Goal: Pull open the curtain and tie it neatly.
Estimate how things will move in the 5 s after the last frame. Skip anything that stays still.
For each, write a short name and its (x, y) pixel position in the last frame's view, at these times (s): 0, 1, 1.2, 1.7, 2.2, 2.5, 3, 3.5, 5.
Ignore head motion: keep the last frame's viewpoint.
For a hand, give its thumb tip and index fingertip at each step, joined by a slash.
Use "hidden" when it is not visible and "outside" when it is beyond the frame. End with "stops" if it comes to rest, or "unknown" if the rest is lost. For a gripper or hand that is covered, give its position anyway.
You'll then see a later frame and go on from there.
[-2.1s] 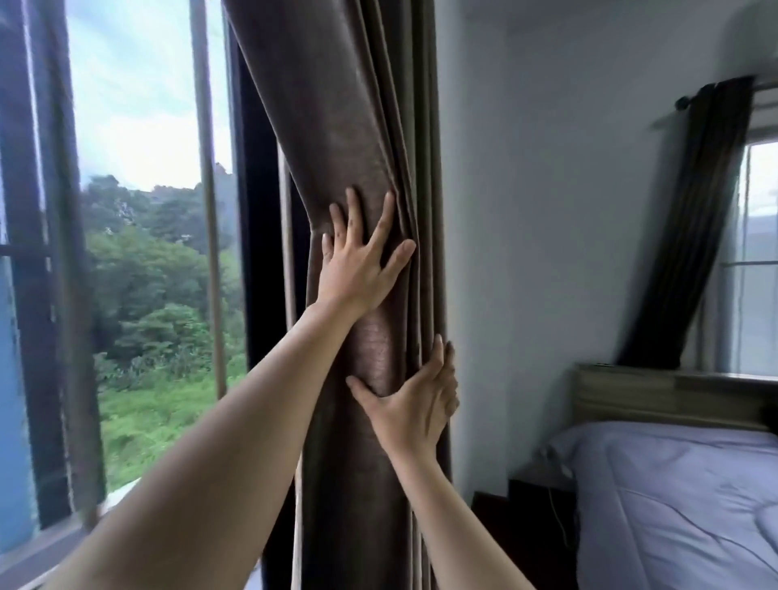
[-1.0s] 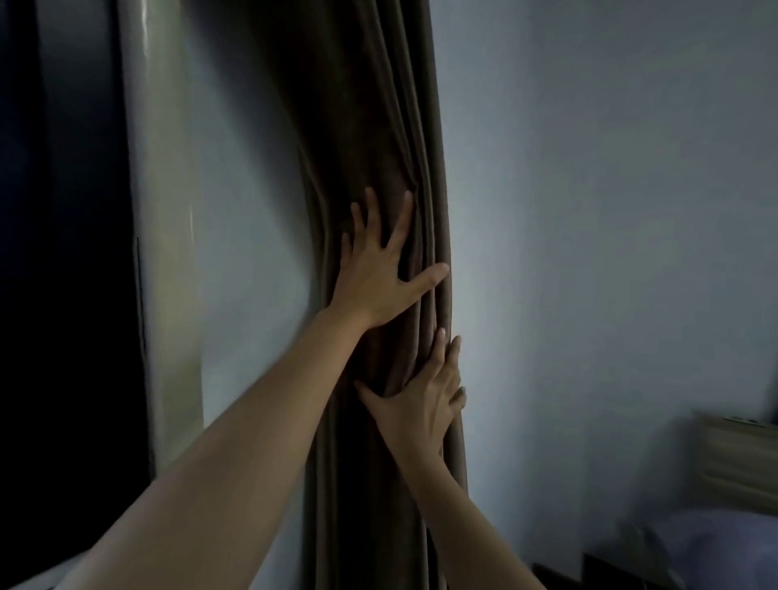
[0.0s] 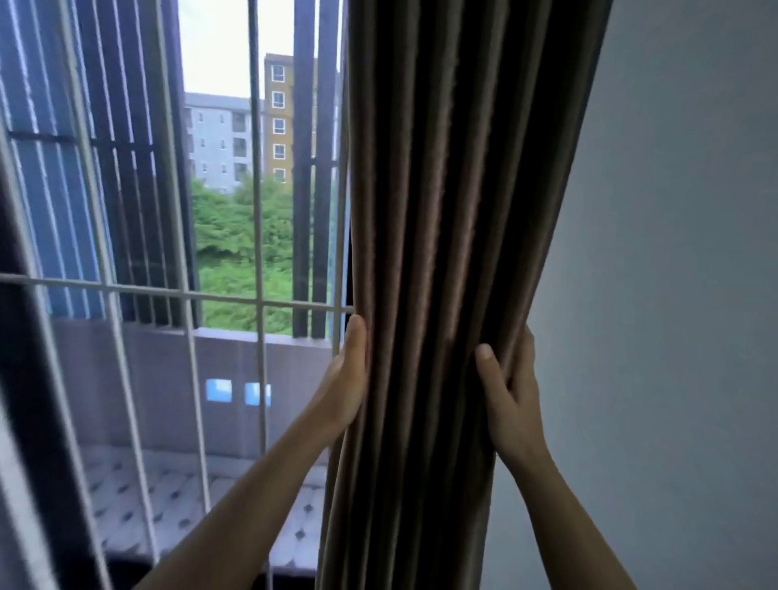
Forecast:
brown curtain panel: (438, 280) (400, 354) (417, 360) (462, 398) (457, 415) (449, 416) (453, 431) (448, 427) (458, 420)
left hand: (367, 315)/(383, 314) (258, 363)/(278, 367) (276, 365)/(299, 371) (354, 392)/(362, 390) (381, 405)/(390, 402) (363, 405)/(361, 397) (367, 411)/(379, 423) (375, 418)/(376, 406) (427, 433)/(407, 400)
right hand: (478, 348)/(497, 303) (305, 400)/(299, 365) (328, 419)/(342, 374) (376, 512)/(381, 466) (338, 547)/(345, 484) (355, 498)/(376, 448) (349, 571)/(360, 491) (400, 511)/(414, 471) (380, 589)/(378, 524)

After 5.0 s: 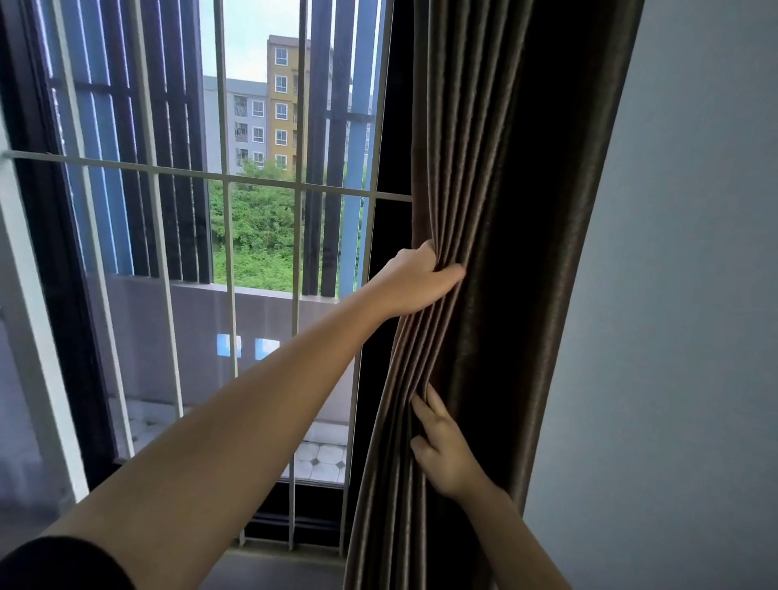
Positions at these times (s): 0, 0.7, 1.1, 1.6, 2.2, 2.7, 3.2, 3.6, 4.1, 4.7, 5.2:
brown curtain panel: (492, 274) (453, 254) (464, 253) (466, 251) (453, 242) (469, 239) (482, 246) (522, 284) (613, 306) (571, 301) (471, 288)
brown fabric tieback: hidden (483, 415) (483, 415) (483, 415) (483, 415) (483, 415) (483, 415) (473, 451) (468, 469) (422, 440) (368, 401)
left hand: (468, 269)/(443, 262) (442, 274)/(435, 265) (452, 276)/(452, 264) (460, 281)/(451, 275) (426, 267)/(430, 262) (451, 278)/(448, 281) (463, 283)/(467, 278) (432, 336)/(439, 349) (473, 395)/(461, 394) (445, 389)/(443, 396) (422, 388)/(416, 384)
right hand: (414, 434)/(411, 384) (465, 371)/(446, 324) (434, 407)/(425, 349) (456, 341)/(447, 332) (486, 279)/(444, 284) (401, 338)/(419, 317) (388, 348)/(417, 320) (481, 377)/(489, 359) (571, 376)/(578, 358) (529, 371)/(540, 359) (442, 364)/(458, 328)

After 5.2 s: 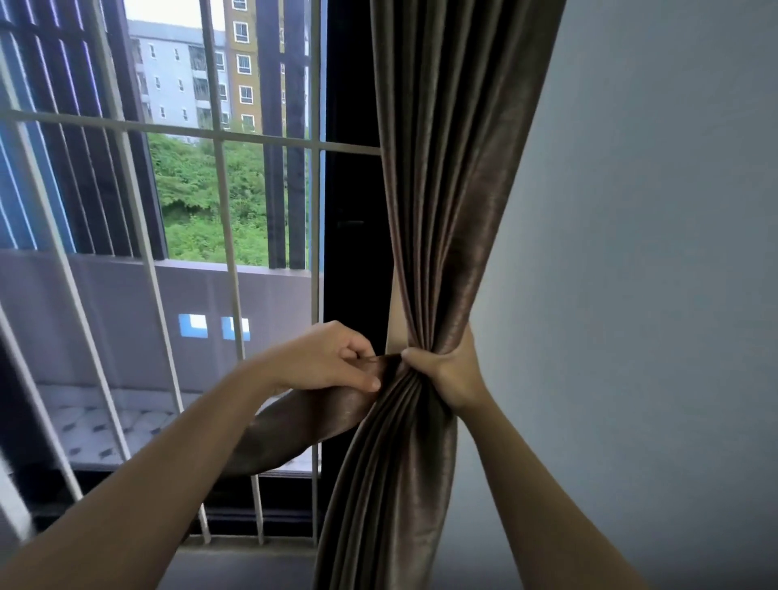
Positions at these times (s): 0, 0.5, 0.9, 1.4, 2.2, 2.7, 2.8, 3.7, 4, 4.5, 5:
brown curtain panel: (440, 262) (410, 263) (431, 233) (425, 223) (432, 227) (429, 231) (427, 229) (422, 253) (429, 258) (434, 259) (441, 273)
brown fabric tieback: (304, 420) (303, 483) (245, 490) (423, 507) (464, 515) (470, 490) (477, 494) (468, 422) (440, 395) (426, 412) (430, 412)
left hand: (382, 387)/(374, 383) (375, 380)/(353, 384) (346, 405)/(315, 415) (455, 407)/(443, 411) (420, 390)/(419, 383) (458, 381)/(391, 344) (458, 375)/(388, 343) (436, 370)/(403, 359) (444, 387)/(406, 358) (412, 384)/(409, 326) (419, 379)/(426, 350)
right hand: (406, 355)/(426, 311) (374, 298)/(465, 242) (389, 255)/(436, 231) (388, 249)/(425, 239) (401, 246)/(434, 243) (399, 250)/(432, 245) (400, 250)/(431, 248) (467, 380)/(467, 365) (450, 360)/(455, 348) (438, 388)/(427, 343) (439, 392)/(429, 338)

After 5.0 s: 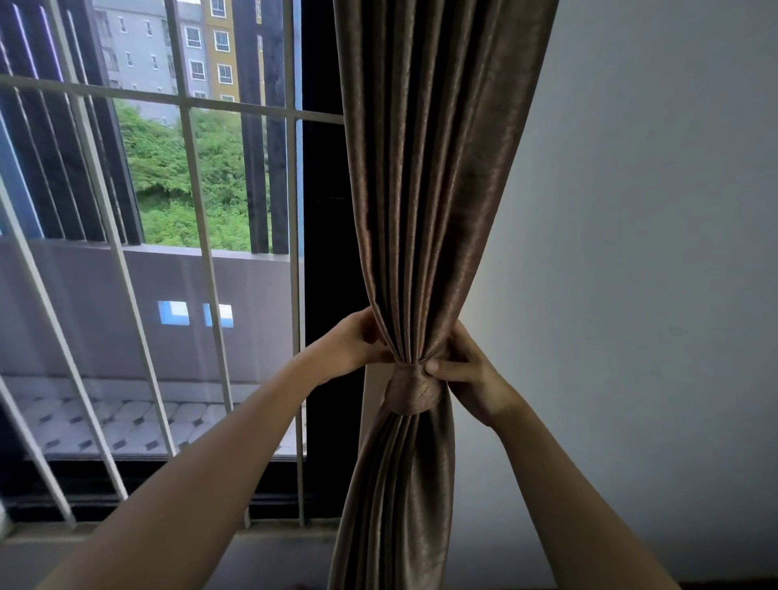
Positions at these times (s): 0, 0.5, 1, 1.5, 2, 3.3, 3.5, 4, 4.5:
brown curtain panel: (423, 249) (423, 249) (401, 242) (401, 243) (406, 234) (402, 242) (395, 240) stops
brown fabric tieback: (411, 388) (417, 382) (389, 373) (385, 369) (388, 372) (389, 359) (391, 354) (388, 362) (406, 344)
left hand: (401, 358)/(408, 328) (403, 351)/(399, 339) (364, 337)/(368, 327) (361, 329)/(360, 322) (360, 314)/(364, 314) (324, 341)/(305, 350) (292, 355)/(271, 367) (380, 423)/(343, 443) (410, 367)/(423, 362)
right hand: (420, 369)/(411, 316) (428, 363)/(424, 324) (385, 379)/(394, 325) (387, 369)/(395, 314) (390, 367)/(394, 316) (399, 372)/(414, 337) (423, 393)/(438, 345) (435, 366)/(409, 352) (430, 375)/(408, 349)

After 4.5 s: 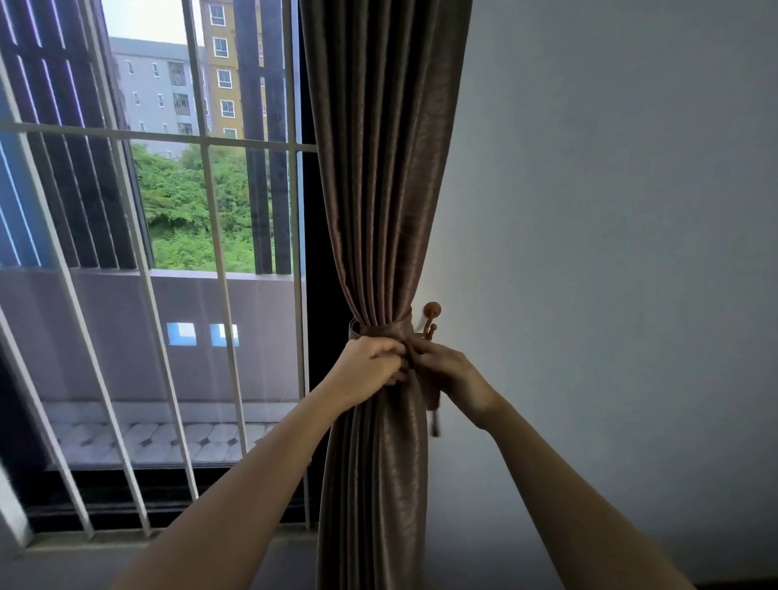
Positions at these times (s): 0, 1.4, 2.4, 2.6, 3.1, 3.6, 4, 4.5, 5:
brown curtain panel: (379, 243) (379, 247) (383, 243) (395, 242) (395, 242) (395, 242) (401, 251) (395, 277) (395, 298)
brown fabric tieback: (395, 338) (404, 348) (402, 345) (396, 344) (394, 350) (401, 344) (403, 356) stops
left hand: (399, 358)/(411, 353) (394, 346)/(390, 326) (396, 352)/(393, 320) (385, 346)/(372, 330) (362, 351)/(364, 351) (372, 355)/(380, 359) (366, 365)/(373, 367) (364, 408)/(363, 390) (367, 411)/(371, 400)
right hand: (415, 361)/(397, 342) (429, 337)/(427, 330) (439, 332)/(437, 327) (446, 322)/(443, 318) (424, 351)/(413, 355) (424, 362)/(410, 357) (422, 385)/(414, 381) (390, 392)/(389, 391) (418, 399)/(412, 401)

